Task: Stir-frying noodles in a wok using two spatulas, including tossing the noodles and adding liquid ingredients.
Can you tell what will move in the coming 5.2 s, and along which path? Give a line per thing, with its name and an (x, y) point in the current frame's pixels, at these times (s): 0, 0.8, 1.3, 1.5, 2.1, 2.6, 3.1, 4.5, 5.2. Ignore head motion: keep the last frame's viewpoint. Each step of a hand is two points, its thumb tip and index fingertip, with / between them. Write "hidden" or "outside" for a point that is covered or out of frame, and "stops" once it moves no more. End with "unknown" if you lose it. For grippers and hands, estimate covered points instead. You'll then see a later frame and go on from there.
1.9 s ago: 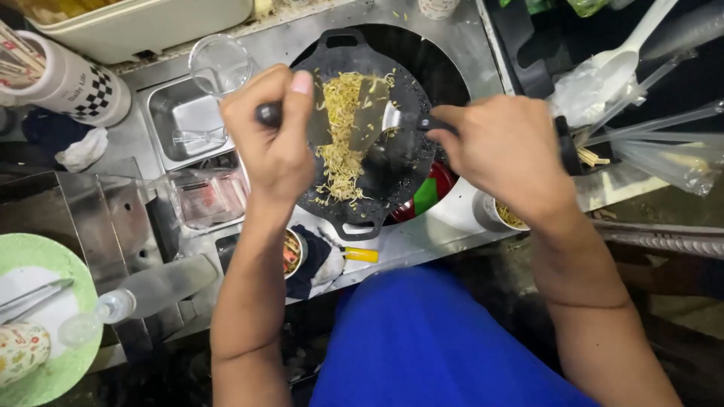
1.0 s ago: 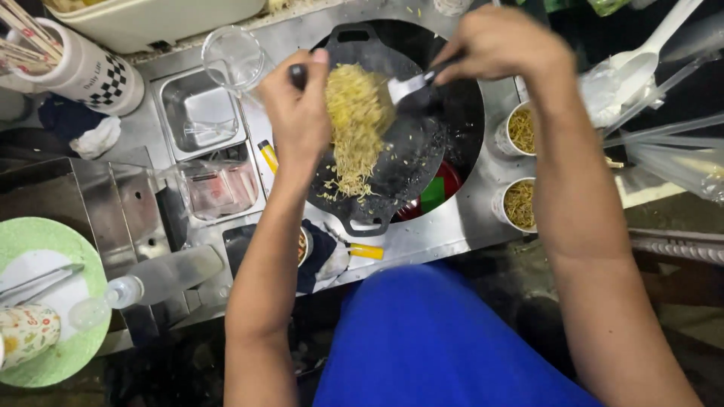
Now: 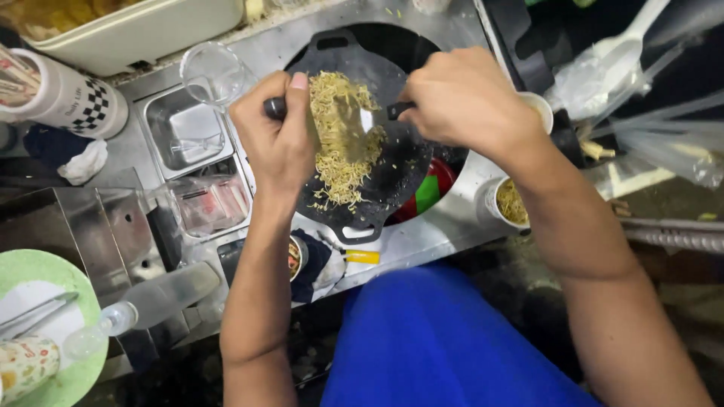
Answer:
metal spatula with dark brown handle: (278, 109) (282, 116) (296, 106) (302, 107) (322, 82) (292, 108) (306, 117) (331, 168) (300, 125)
metal spatula with black handle: (369, 119) (381, 129) (364, 126) (370, 137) (395, 213) (376, 145) (373, 153) (383, 164) (381, 143)
pile of stir-fried noodles and bean sprouts: (342, 140) (341, 133) (347, 157) (346, 148) (345, 145) (340, 135) (353, 138) (351, 115) (345, 136)
left hand: (297, 78)/(289, 129) (312, 91)/(307, 136) (319, 81)/(314, 123) (321, 82)/(311, 127) (348, 68)/(313, 104) (323, 101)/(275, 125) (325, 107)/(307, 140) (361, 248)/(361, 237) (316, 148)/(297, 140)
right hand: (403, 118)/(416, 105) (424, 144)/(425, 132) (405, 138)/(420, 134) (407, 151)/(422, 151) (427, 253)/(438, 239) (407, 190)/(425, 181) (403, 181)/(418, 175) (418, 214)/(435, 184) (421, 176)/(418, 156)

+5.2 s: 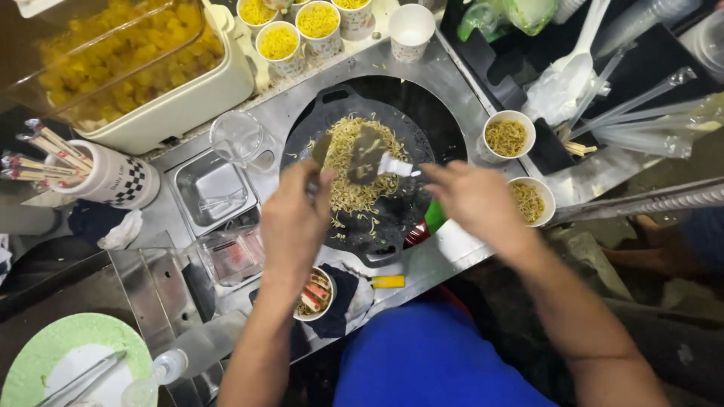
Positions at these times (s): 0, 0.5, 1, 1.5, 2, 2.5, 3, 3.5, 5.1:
metal spatula with dark brown handle: (318, 161) (315, 163) (326, 156) (330, 169) (347, 190) stops
metal spatula with black handle: (389, 165) (397, 149) (381, 157) (411, 172) (405, 177) (409, 178) (407, 180) (408, 171) (416, 185)
paper cup of noodles topped with crab sticks: (313, 293) (313, 293) (313, 293) (313, 293) (313, 293) (310, 289) (223, 42) hidden hidden
left hand: (337, 175)/(320, 171) (310, 122)/(305, 150) (317, 111)/(311, 142) (372, 222)/(369, 210) (363, 262)/(361, 234) (333, 303)/(274, 269) (257, 37)/(195, 19) outside outside
right hand: (429, 188)/(423, 172) (437, 152)/(429, 145) (421, 151)/(409, 142) (436, 201)/(436, 177) (425, 225)/(433, 198) (422, 229)/(435, 198) (422, 229)/(433, 195) (430, 207)/(430, 185) (443, 219)/(437, 189)

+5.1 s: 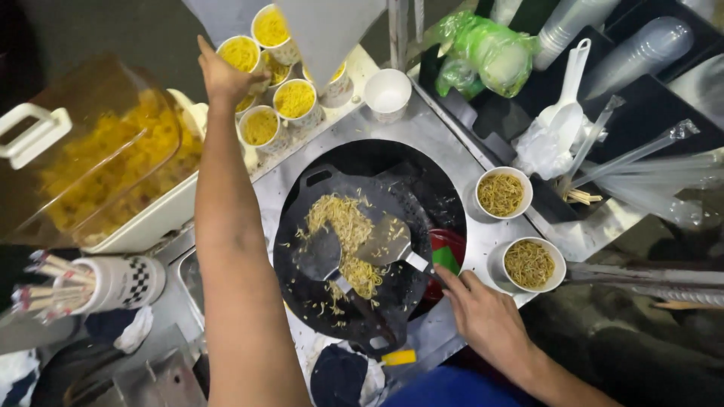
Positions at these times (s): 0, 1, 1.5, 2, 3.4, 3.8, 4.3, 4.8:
metal spatula with dark brown handle: (339, 283) (339, 283) (339, 283) (339, 283) (317, 291) (285, 249) (336, 226) (300, 250)
metal spatula with black handle: (414, 260) (426, 245) (417, 249) (414, 240) (400, 257) (413, 264) (381, 282) (396, 270)
pile of stir-fried noodles and bean sprouts: (348, 237) (348, 237) (348, 237) (348, 237) (348, 237) (348, 237) (355, 245) (345, 256)
paper cup of plain yellow noodles: (240, 57) (262, 229) (283, 389) outside stops
right hand: (446, 294)/(436, 263) (460, 280)/(450, 252) (454, 278)/(442, 252) (453, 266)/(443, 244) (445, 260)/(425, 240) (471, 285)/(449, 261) (415, 326)/(411, 292) (444, 303)/(433, 268)

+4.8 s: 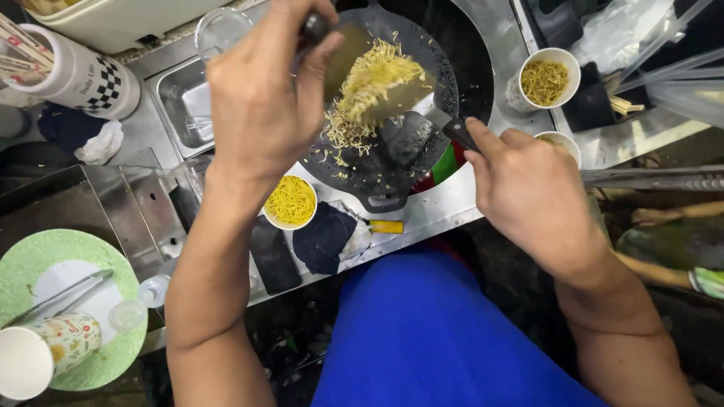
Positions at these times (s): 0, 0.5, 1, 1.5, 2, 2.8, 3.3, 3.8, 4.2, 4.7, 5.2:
metal spatula with dark brown handle: (334, 47) (365, 41) (373, 25) (303, 121) (310, 62) (317, 46) (298, 60) (316, 32) (336, 45) (361, 21) (334, 3)
metal spatula with black handle: (430, 111) (414, 106) (414, 95) (468, 60) (415, 60) (405, 73) (453, 79) (410, 86) (399, 76) (422, 79) (460, 133)
pile of stir-fried noodles and bean sprouts: (371, 90) (383, 93) (392, 65) (368, 93) (360, 90) (366, 97) (363, 90) (364, 91) (370, 99) (378, 100) (371, 91)
left hand: (336, 30)/(328, 18) (373, 29)/(367, 16) (371, 46)/(370, 9) (301, 88)/(290, 87) (313, 9)/(300, 7) (334, 26)/(323, 21) (291, 24)/(277, 4) (332, 18)/(322, 15) (334, 1)/outside (363, 19)/(359, 0) (341, 10)/outside
right hand: (471, 155)/(470, 117) (456, 135)/(451, 104) (467, 132)/(458, 108) (532, 58)/(509, 41) (493, 51)/(461, 28) (477, 64)/(444, 56) (520, 99)/(495, 75) (464, 97)/(445, 76) (457, 79)/(439, 57) (480, 79)/(459, 59) (506, 172)/(498, 143)

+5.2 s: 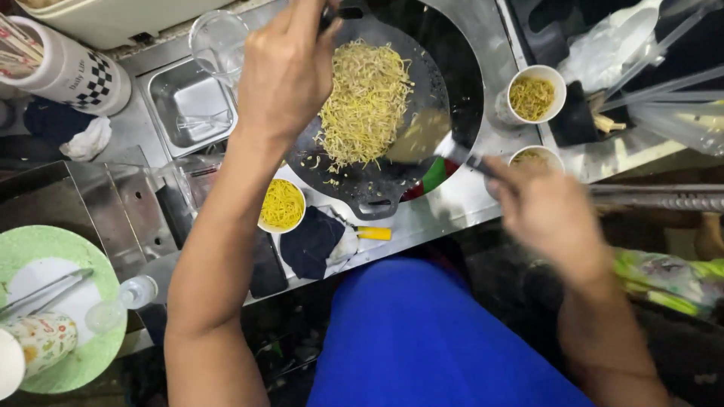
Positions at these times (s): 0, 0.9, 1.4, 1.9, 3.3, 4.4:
metal spatula with dark brown handle: (330, 16) (345, 80) (356, 54) (275, 123) (325, 57) (311, 77)
metal spatula with black handle: (448, 147) (402, 101) (408, 124) (450, 89) (394, 97) (411, 75)
left hand: (334, 25)/(330, 6) (337, 59)/(331, 51) (362, 60)/(354, 47) (261, 95)/(253, 95) (332, 51)/(323, 46) (304, 33)/(287, 35)
right hand: (491, 187)/(485, 158) (445, 138)/(443, 111) (450, 154)/(447, 127) (515, 99)/(494, 80) (456, 90)/(426, 81) (479, 89)/(458, 63)

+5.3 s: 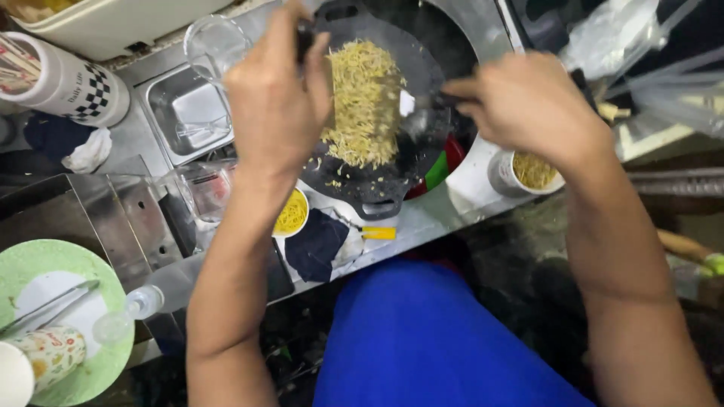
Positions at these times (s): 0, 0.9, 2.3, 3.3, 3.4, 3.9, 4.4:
metal spatula with dark brown handle: (310, 47) (317, 67) (291, 82) (300, 48) (309, 90) (289, 78) (284, 104)
metal spatula with black handle: (408, 103) (408, 119) (406, 61) (384, 80) (399, 80) (427, 94) (432, 93)
pile of stir-fried noodles and bean sprouts: (362, 102) (357, 100) (354, 86) (361, 89) (358, 98) (354, 102) (353, 91)
left hand: (314, 30)/(311, 26) (315, 49)/(308, 43) (269, 46)/(258, 46) (305, 44)/(293, 36) (297, 47)/(283, 40) (292, 63)/(284, 59) (261, 80)/(253, 83)
right hand: (471, 107)/(447, 87) (450, 163)/(450, 126) (485, 50)/(450, 32) (445, 68)/(415, 60) (451, 69)/(424, 57) (494, 94)/(465, 74) (494, 102)/(472, 82)

